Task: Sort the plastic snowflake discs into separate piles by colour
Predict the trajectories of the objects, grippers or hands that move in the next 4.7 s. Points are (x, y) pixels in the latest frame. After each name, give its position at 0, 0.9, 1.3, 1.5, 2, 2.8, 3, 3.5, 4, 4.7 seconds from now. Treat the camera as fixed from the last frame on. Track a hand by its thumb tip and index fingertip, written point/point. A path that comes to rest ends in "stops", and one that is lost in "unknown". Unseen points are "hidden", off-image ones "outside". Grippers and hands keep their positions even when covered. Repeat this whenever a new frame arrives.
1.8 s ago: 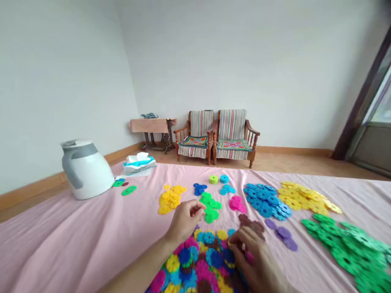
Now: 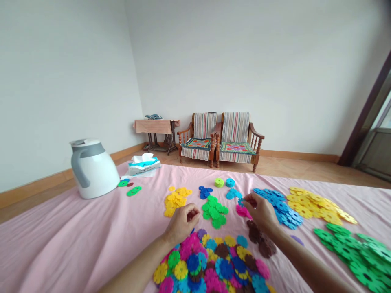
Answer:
light blue snowflake disc: (242, 241) (241, 239) (239, 220) (237, 202) hidden hidden hidden hidden hidden hidden
yellow snowflake disc: (230, 241) (230, 241) (230, 241) (230, 241) (230, 241) (232, 240) (233, 241) (217, 229) (187, 202) hidden
left hand: (200, 216)/(201, 220) (201, 219)/(203, 222) (200, 220)/(203, 222) (200, 220)/(203, 221) (200, 221)/(203, 222) (200, 220)/(203, 222) (200, 220)/(203, 223) (214, 230)/(214, 228) (185, 203)/(185, 206) (199, 229)/(204, 231)
right hand: (244, 201)/(244, 204) (254, 241)/(241, 238) (244, 219)/(242, 219) (238, 200)/(239, 201) (241, 211)/(239, 214) (239, 245)/(232, 238) (240, 246)/(236, 240) (225, 232)/(223, 230) (228, 227)/(229, 233) (247, 247)/(244, 250)

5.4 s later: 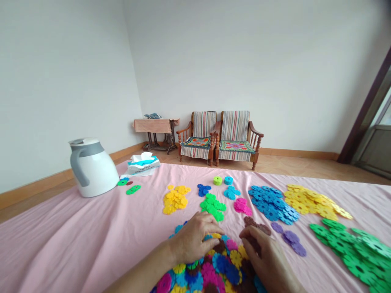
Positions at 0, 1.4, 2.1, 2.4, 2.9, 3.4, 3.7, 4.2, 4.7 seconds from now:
pink snowflake disc: (232, 245) (248, 206) hidden hidden hidden hidden hidden hidden hidden
pink snowflake disc: (261, 266) (261, 266) (261, 266) (268, 272) (250, 209) hidden hidden hidden hidden
yellow snowflake disc: hidden (240, 255) (240, 255) (240, 255) (240, 255) (240, 257) (240, 256) (231, 240) (172, 192)
left hand: (222, 244)/(229, 238) (223, 234)/(230, 235) (236, 264)/(250, 257) (235, 258)/(246, 259) (237, 264)/(243, 259) (240, 268)/(253, 263) (241, 260)/(246, 263) (227, 234)/(231, 239) (176, 190)/(178, 187)
right hand: (244, 239)/(241, 245) (253, 204)/(252, 206) (259, 249)/(257, 252) (271, 274)/(265, 274) (254, 206)/(252, 207) (254, 243)/(256, 250) (253, 245)/(252, 253) stops

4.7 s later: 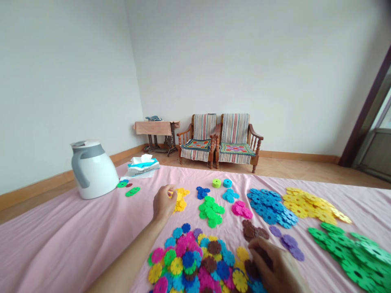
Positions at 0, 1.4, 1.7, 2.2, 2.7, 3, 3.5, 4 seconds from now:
yellow snowflake disc: (243, 254) (241, 255) (200, 206) hidden hidden hidden hidden hidden
yellow snowflake disc: (239, 281) (239, 281) (239, 281) (239, 281) (239, 281) (239, 281) (238, 272) (238, 271)
left hand: (174, 192)/(177, 189) (236, 255)/(241, 251) (195, 207)/(199, 206) (205, 216)/(210, 216) (240, 277)/(246, 272) (234, 269)/(240, 269) (243, 288)/(249, 282) (240, 276)/(242, 274)
right hand: (249, 250)/(250, 259) (252, 252)/(261, 269) (252, 253)/(262, 270) (254, 261)/(261, 271) unknown

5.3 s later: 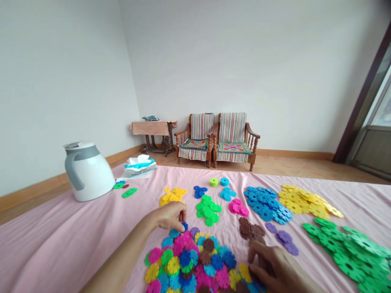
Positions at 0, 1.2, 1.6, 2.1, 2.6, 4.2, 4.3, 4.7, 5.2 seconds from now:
dark blue snowflake disc: (229, 259) (229, 259) (232, 258) (211, 203) (200, 187) hidden hidden hidden hidden
left hand: (182, 233)/(183, 225) (209, 217)/(212, 215) (232, 269)/(237, 258) (208, 207)/(209, 208) (198, 186)/(199, 185) (206, 205)/(216, 203) unknown
right hand: (253, 267)/(254, 272) (245, 249)/(251, 265) stops

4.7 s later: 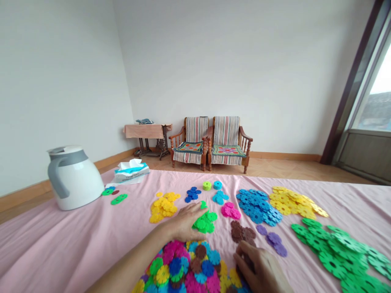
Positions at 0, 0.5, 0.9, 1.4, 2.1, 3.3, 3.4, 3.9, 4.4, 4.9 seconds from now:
light blue snowflake disc: (214, 256) (214, 256) (214, 256) (214, 256) (214, 193) hidden hidden hidden hidden hidden
light blue snowflake disc: hidden hidden hidden hidden hidden hidden hidden hidden (188, 250) (203, 211)
left hand: (204, 241)/(208, 209) (209, 227)/(210, 207) (216, 243)/(214, 241) (216, 265)/(217, 256) (210, 195)/(213, 196) (189, 255)/(196, 248) (189, 257)/(197, 248) (188, 259)/(192, 254) (184, 271)/(193, 254) (202, 218)/(204, 215)

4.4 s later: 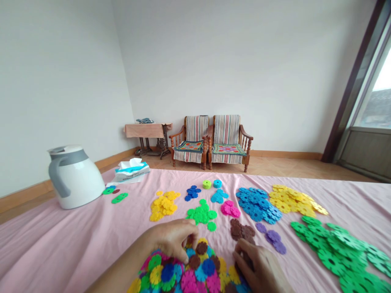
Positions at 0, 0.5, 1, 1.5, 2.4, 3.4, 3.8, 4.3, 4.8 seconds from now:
light blue snowflake disc: (188, 247) (202, 210) (214, 192) hidden hidden hidden hidden hidden hidden
green snowflake disc: (211, 227) (211, 227) (211, 227) (211, 227) (211, 227) (211, 227) (211, 227) (212, 223) (213, 214)
heap of mixed-colour snowflake discs: (189, 269) (189, 269) (189, 269) (189, 269) (193, 281) (192, 265) (189, 265) stops
left hand: (184, 268)/(193, 252) (201, 216)/(203, 214) (210, 193)/(213, 193) (181, 219)/(184, 220) (160, 201)/(163, 202) (179, 229)/(184, 230) (183, 231)/(188, 233) (204, 226)/(217, 227) (203, 226)/(210, 225)
right hand: (234, 251)/(239, 265) (235, 252)/(240, 265) (235, 253)/(239, 264) (234, 251)/(239, 265) outside outside/(179, 280) (215, 263)/(210, 253) (216, 266)/(213, 264) (217, 264)/(214, 265)

